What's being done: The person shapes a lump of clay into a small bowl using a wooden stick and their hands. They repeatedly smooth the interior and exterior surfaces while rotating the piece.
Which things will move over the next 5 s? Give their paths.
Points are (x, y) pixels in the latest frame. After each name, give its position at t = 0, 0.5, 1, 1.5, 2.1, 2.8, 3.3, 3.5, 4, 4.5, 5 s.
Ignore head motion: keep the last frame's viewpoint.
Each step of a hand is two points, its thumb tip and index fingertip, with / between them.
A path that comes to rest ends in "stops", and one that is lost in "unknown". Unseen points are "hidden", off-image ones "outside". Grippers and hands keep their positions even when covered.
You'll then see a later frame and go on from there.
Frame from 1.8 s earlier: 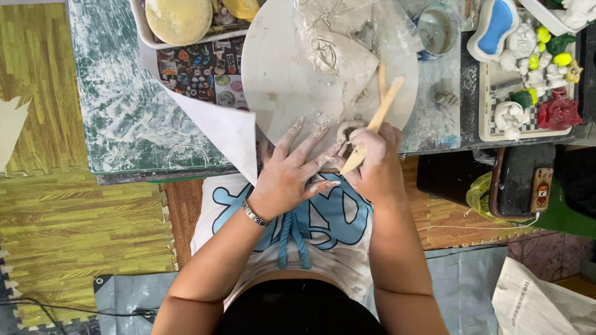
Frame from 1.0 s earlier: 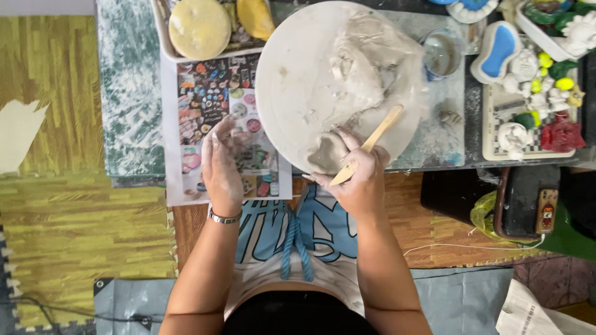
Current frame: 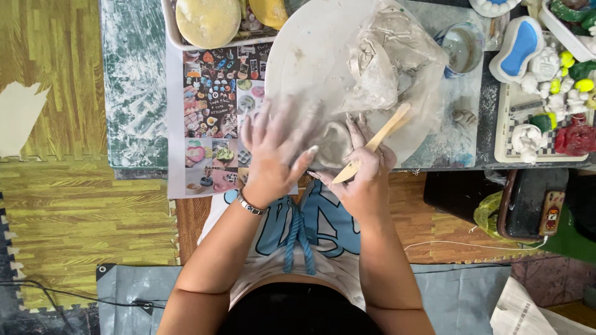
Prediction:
flat wooden modeling knife: (372, 143) (383, 139) (378, 133) (382, 131) (393, 134) outside outside outside hidden hidden hidden
round-tipped wooden sculpting stick: hidden hidden hidden hidden hidden hidden outside (437, 127) (397, 147) (391, 155) (393, 164)
left hand: (312, 149)/(310, 115) (315, 135)/(321, 120) (315, 137)/(323, 120) (311, 136)/(321, 120) (314, 141)/(318, 122) (330, 174)/(323, 116) (333, 169)/(323, 115) (334, 165)/(323, 114) (333, 169)/(321, 118) stops
right hand: (318, 170)/(352, 154) (332, 156)/(366, 146) (343, 157)/(370, 144) (352, 136)/(371, 131) (357, 151)/(382, 136) outside (526, 5)/outside (479, 136)/(469, 127) (423, 157)/(415, 151) (411, 168)/(407, 158) (406, 165)/(394, 161)

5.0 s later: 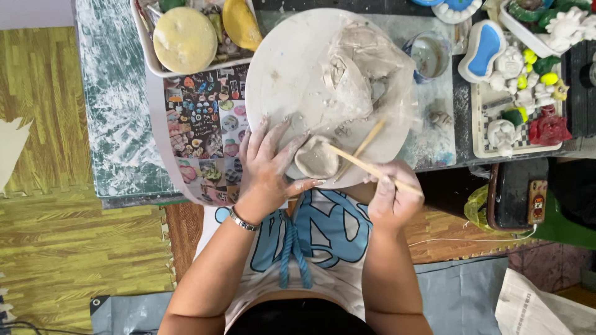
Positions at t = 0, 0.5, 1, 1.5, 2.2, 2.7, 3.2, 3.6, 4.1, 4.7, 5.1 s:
round-tipped wooden sculpting stick: (374, 170) (365, 172) (377, 163) (368, 178) (361, 187) (368, 176) (355, 172) (364, 176) (358, 168) (382, 176) (375, 168)
right hand: (386, 171)/(376, 167) (378, 184)/(372, 173) (396, 172)/(391, 165) (387, 180)/(383, 177) (372, 190)/(363, 189) (387, 186)/(376, 180) (372, 173)/(368, 173) (373, 182)/(371, 180) (359, 178)/(363, 174) (398, 180)/(386, 180) (384, 175)/(380, 169)

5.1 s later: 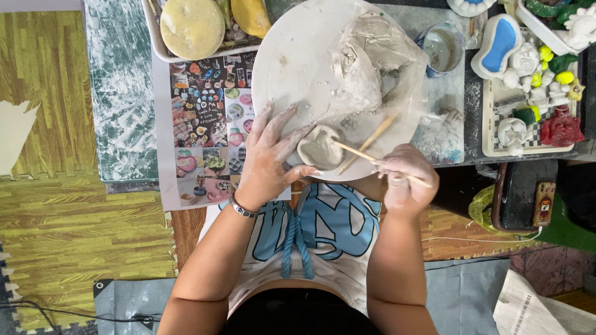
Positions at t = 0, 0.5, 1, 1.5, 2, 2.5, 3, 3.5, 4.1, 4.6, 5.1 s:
small gray clay bowl: (321, 147) (320, 147) (320, 147) (317, 150) (318, 146) (318, 145) (310, 116) (302, 113) (316, 118) (320, 119) (321, 122)
round-tipped wooden sculpting stick: (382, 164) (355, 169) (354, 173) (362, 161) (412, 170) (409, 174) (426, 167) (341, 165) (336, 160) (340, 162) (351, 157)
left hand: (318, 173)/(309, 128) (318, 173)/(307, 128) (317, 172)/(307, 128) (317, 176)/(305, 129) (320, 173)/(301, 120) (332, 168)/(312, 111) (278, 108)/(321, 92) (268, 105)/(322, 96) (283, 113)/(328, 106) (290, 109)/(336, 109) (293, 112)/(334, 107)
right hand: (391, 171)/(387, 165) (366, 179)/(359, 173) (366, 179)/(360, 175) (386, 163)/(376, 158) (448, 181)/(436, 178) (445, 182)/(432, 178) (447, 204)/(444, 190) (348, 189)/(358, 172) (348, 182)/(355, 167) (352, 182)/(358, 169) (349, 184)/(353, 183)

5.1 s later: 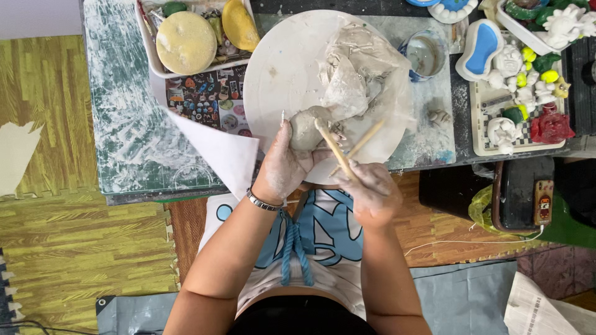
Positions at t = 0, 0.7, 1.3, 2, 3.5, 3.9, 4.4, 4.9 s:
small gray clay bowl: (310, 128) (308, 127) (309, 132) (311, 134) (316, 137) stops
round-tipped wooden sculpting stick: (340, 159) (333, 172) (361, 158) (336, 167) (358, 156) (355, 159) (327, 170) (327, 172)
left hand: (284, 120)/(322, 114) (276, 116)/(323, 110) (279, 120)/(322, 115) (278, 122)/(330, 124) (285, 129)/(323, 117) (291, 131)/(327, 119) (284, 126)/(332, 121) (286, 128)/(330, 120)
right hand: (339, 185)/(342, 183) (352, 198)/(357, 184) (384, 169)/(385, 161) (362, 170)/(363, 163) (384, 169)/(384, 161) (388, 169)/(386, 161) (331, 191)/(333, 194) (327, 197)/(328, 199)

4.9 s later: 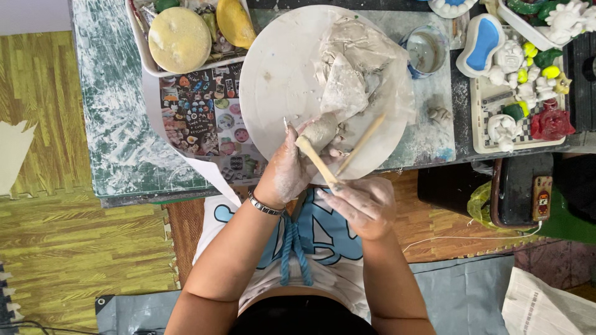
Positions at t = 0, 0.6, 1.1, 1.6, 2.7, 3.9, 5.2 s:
small gray clay bowl: (318, 133) (307, 134) (303, 130) (301, 128) (300, 128) (305, 125) (288, 126)
round-tipped wooden sculpting stick: (326, 171) (328, 173) (332, 178) (333, 175) (381, 152) (360, 162) (348, 167)
left hand: (284, 127)/(329, 118) (270, 120)/(325, 119) (262, 116)/(319, 116) (262, 119)/(317, 110) (262, 118)/(317, 107) (272, 119)/(322, 108) (253, 117)/(311, 101)
right hand: (326, 196)/(327, 198) (318, 201)/(322, 204) (324, 204)/(327, 202) (358, 188)/(359, 178) (412, 162)/(409, 146) (388, 174)/(387, 161) (371, 179)/(369, 170)

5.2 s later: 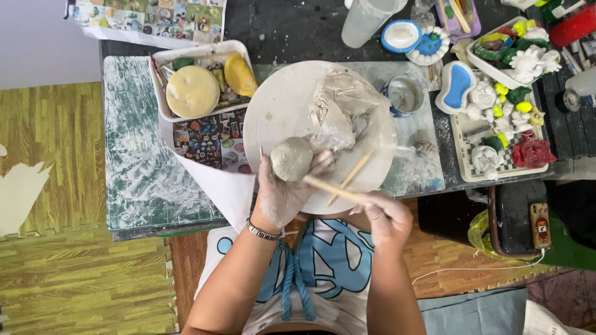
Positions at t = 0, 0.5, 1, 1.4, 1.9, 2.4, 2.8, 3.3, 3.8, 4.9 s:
small gray clay bowl: (291, 158) (284, 157) (291, 160) (294, 161) (303, 163) (302, 162) (303, 164) (302, 168) (306, 171) (307, 180)
round-tipped wooden sculpting stick: (346, 195) (334, 200) (336, 200) (349, 195) (358, 171) (333, 193) (326, 193) (337, 202) (335, 202) (352, 179)
left hand: (260, 151)/(311, 136) (252, 147)/(303, 137) (259, 146)/(302, 134) (265, 145)/(307, 135) (277, 150)/(309, 137) (273, 147)/(312, 135) (275, 150)/(312, 140) (273, 150)/(312, 143) (279, 163)/(316, 148) (287, 187)/(313, 153)
right hand: (369, 204)/(366, 196) (353, 207)/(350, 202) (357, 210)/(353, 201) (366, 201)/(364, 195) (380, 186)/(377, 174) (354, 198)/(354, 193) (347, 202)/(347, 194) (358, 208)/(356, 202) (362, 212)/(359, 201) (376, 193)/(370, 183)

